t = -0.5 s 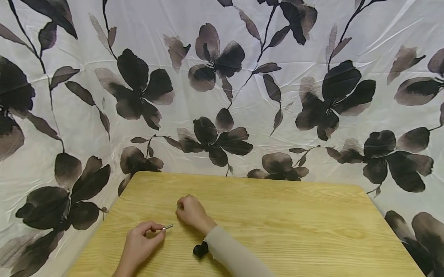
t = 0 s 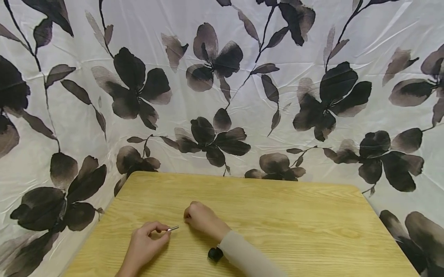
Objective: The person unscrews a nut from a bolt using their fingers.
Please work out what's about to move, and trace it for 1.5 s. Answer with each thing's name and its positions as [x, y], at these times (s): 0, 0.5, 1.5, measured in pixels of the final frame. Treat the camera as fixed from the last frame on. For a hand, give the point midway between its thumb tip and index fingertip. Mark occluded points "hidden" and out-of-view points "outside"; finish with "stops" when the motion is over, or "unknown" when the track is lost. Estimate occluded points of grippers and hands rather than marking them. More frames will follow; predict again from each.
metal bolt: [173, 229] [196, 235] [233, 246]
left hand: [165, 229] [188, 235] [223, 245]
right hand: [180, 218] [205, 229] [235, 243]

